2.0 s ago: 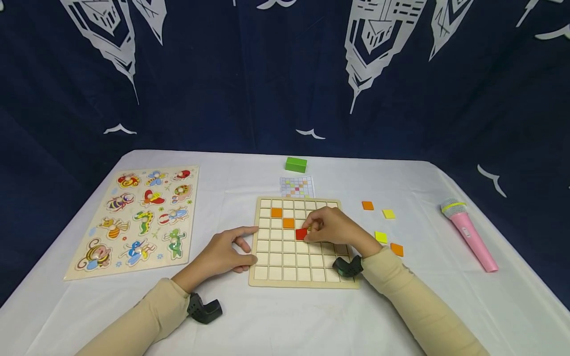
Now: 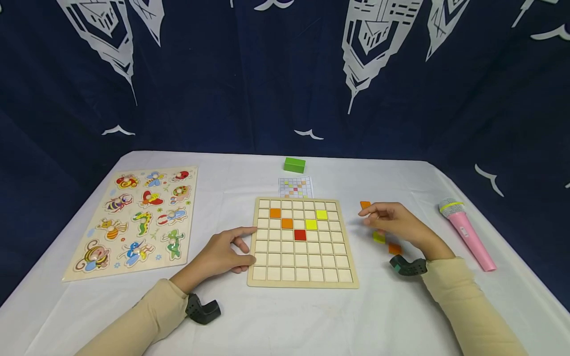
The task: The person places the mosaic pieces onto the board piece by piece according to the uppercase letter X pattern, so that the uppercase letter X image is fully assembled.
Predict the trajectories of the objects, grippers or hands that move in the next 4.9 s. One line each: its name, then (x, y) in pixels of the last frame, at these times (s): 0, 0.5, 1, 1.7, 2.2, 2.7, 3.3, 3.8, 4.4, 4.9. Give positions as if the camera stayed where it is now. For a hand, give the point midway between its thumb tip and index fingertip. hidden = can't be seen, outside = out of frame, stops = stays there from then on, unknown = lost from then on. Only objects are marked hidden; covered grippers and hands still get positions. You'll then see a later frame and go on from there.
yellow square mosaic tile: (379, 237) (379, 237) (379, 237) (376, 235) (373, 229) (360, 223) (345, 228) (328, 231) (306, 238) (291, 243)
right hand: (369, 220) (385, 223) (386, 234) (384, 235) (380, 231) (370, 227) (354, 230) (338, 233) (315, 240) (300, 246)

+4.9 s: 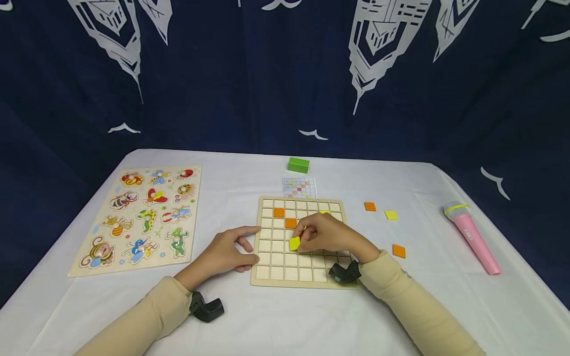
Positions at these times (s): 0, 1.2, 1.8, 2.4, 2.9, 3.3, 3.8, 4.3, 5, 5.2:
orange square mosaic tile: (399, 251) (399, 251) (399, 251) (399, 251) (399, 251) (399, 250) (388, 246) (380, 230) (358, 232) (354, 233)
right hand: (304, 246) (310, 243) (348, 237) (386, 231) (403, 245) (405, 251) (397, 248) (387, 234) (368, 234) (365, 235)

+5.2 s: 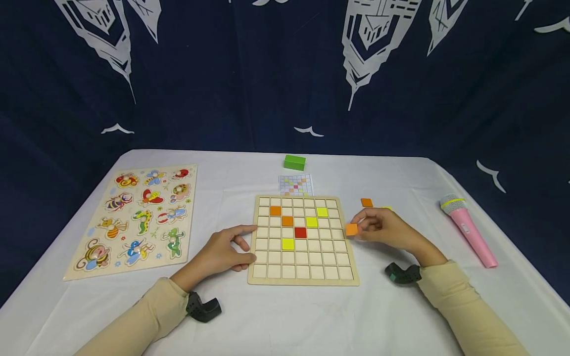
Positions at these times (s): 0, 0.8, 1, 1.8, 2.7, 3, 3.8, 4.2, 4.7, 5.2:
orange square mosaic tile: (351, 229) (335, 237) (329, 238) (316, 243) stops
right hand: (362, 232) (344, 239) (337, 240) (326, 247) (323, 248) (323, 242) (362, 208) (387, 198) (399, 202) (398, 210)

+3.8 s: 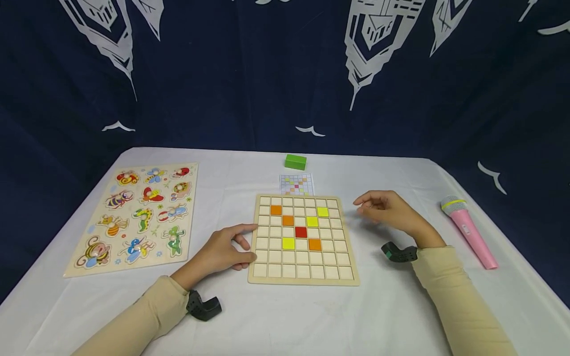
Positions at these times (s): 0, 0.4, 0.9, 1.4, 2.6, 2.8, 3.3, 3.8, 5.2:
pale yellow square mosaic tile: (389, 211) (389, 211) (389, 211) (390, 211) (372, 206) (366, 208) (353, 210) (339, 218) (296, 241)
right hand: (363, 208) (388, 199) (400, 203) (398, 211) (382, 209) (377, 210) (365, 213) (350, 221) (307, 243)

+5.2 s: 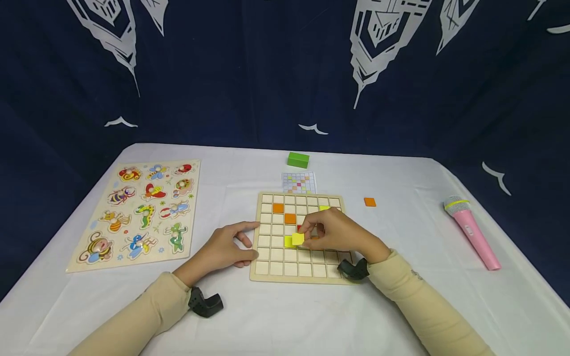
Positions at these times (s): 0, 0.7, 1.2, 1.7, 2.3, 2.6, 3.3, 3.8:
pale yellow square mosaic tile: (298, 239) (282, 251) (277, 253) stops
right hand: (310, 242) (294, 253) (288, 256) (288, 256) (307, 233) (327, 221) (366, 192) (380, 194)

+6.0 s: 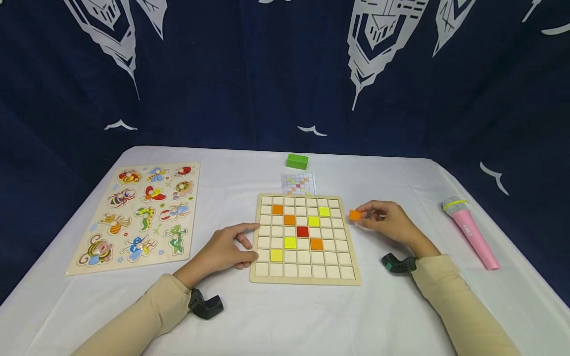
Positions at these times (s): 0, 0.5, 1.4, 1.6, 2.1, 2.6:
orange square mosaic tile: (354, 216) (345, 227) (333, 251) (332, 255) stops
right hand: (363, 218) (355, 231) (344, 254) (342, 258) stops

